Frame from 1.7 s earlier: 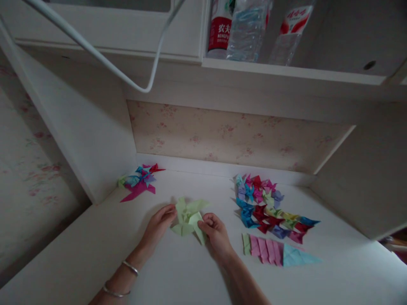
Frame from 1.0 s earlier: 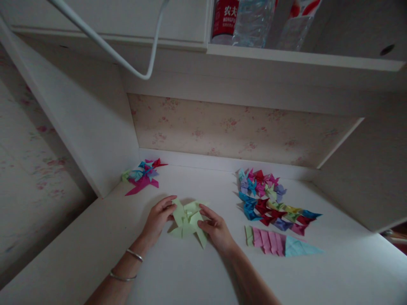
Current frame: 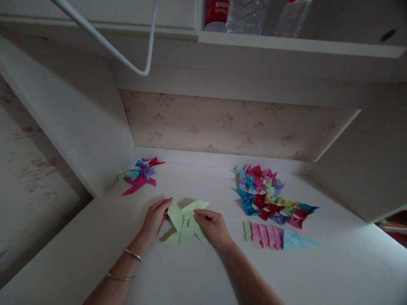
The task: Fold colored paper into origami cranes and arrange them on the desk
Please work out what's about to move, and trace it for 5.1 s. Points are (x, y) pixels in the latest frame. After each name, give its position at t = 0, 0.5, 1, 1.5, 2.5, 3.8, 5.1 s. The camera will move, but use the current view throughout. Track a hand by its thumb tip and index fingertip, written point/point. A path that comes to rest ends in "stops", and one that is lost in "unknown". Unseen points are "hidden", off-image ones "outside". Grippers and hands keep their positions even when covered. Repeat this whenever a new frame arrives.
large light green paper pinwheel: (186, 221) (186, 222) (185, 222) (185, 223) (206, 234) (273, 288) (273, 288)
large magenta paper pinwheel: (139, 183) (139, 183) (139, 183) (139, 183) (139, 183) (139, 183) (147, 181)
right hand: (194, 216)/(193, 212) (194, 216)/(193, 213) (194, 216)/(192, 214) (194, 217)/(192, 214) (218, 228)/(215, 222) unknown

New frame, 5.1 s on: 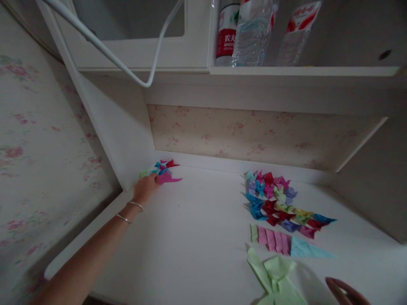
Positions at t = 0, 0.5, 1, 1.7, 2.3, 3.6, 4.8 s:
large magenta paper pinwheel: (165, 179) (185, 201) (189, 207) (194, 214) (222, 224) (316, 297) (306, 288)
left hand: (158, 178)/(158, 180) (180, 201)/(176, 191) (185, 207)/(185, 202) (189, 213)/(191, 212) (223, 228)/(223, 226) (302, 260)/(296, 244) (191, 208)/(195, 212)

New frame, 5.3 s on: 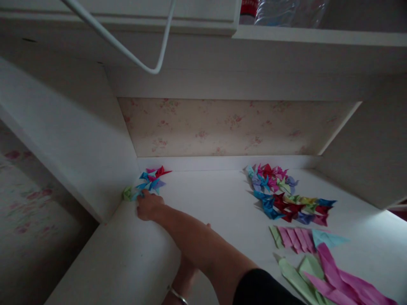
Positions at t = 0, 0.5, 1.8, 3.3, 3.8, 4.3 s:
light blue paper crane: (138, 192) (164, 197) (251, 231) (249, 245) (250, 239) (254, 233)
right hand: (140, 212)/(138, 201) (171, 200)/(163, 199) (271, 234)/(262, 224) (269, 247)/(255, 237) (266, 242)/(262, 245) (268, 233)/(262, 236)

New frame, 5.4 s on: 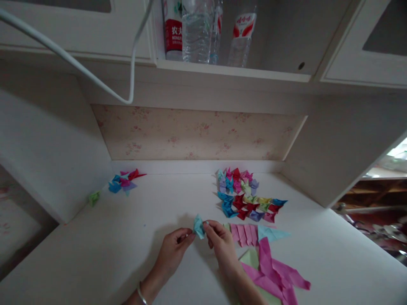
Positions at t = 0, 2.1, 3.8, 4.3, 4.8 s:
light blue paper crane: (198, 227) (255, 175) stops
bright blue paper crane: (114, 186) (114, 186) (112, 184) (125, 191) (140, 200)

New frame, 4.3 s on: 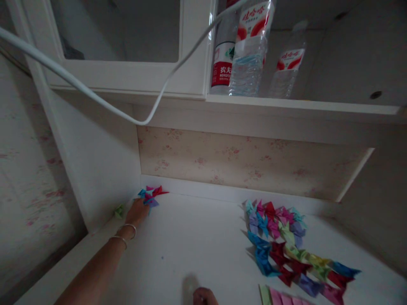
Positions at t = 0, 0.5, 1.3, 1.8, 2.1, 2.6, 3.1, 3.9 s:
bright blue paper crane: (148, 210) (162, 226) (200, 283) (198, 292) (200, 293) (212, 284) (215, 288) (225, 270)

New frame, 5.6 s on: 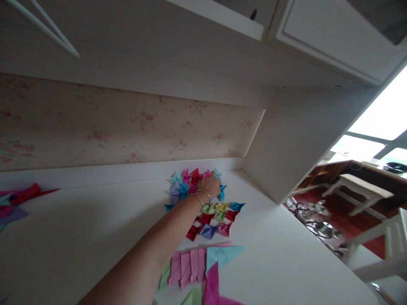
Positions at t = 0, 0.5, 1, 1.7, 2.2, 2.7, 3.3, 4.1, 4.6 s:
small light green paper crane: outside outside outside outside outside outside outside outside (100, 250)
left hand: (219, 187)/(219, 188) (206, 189)/(209, 186) outside/(65, 301) outside outside outside outside unknown

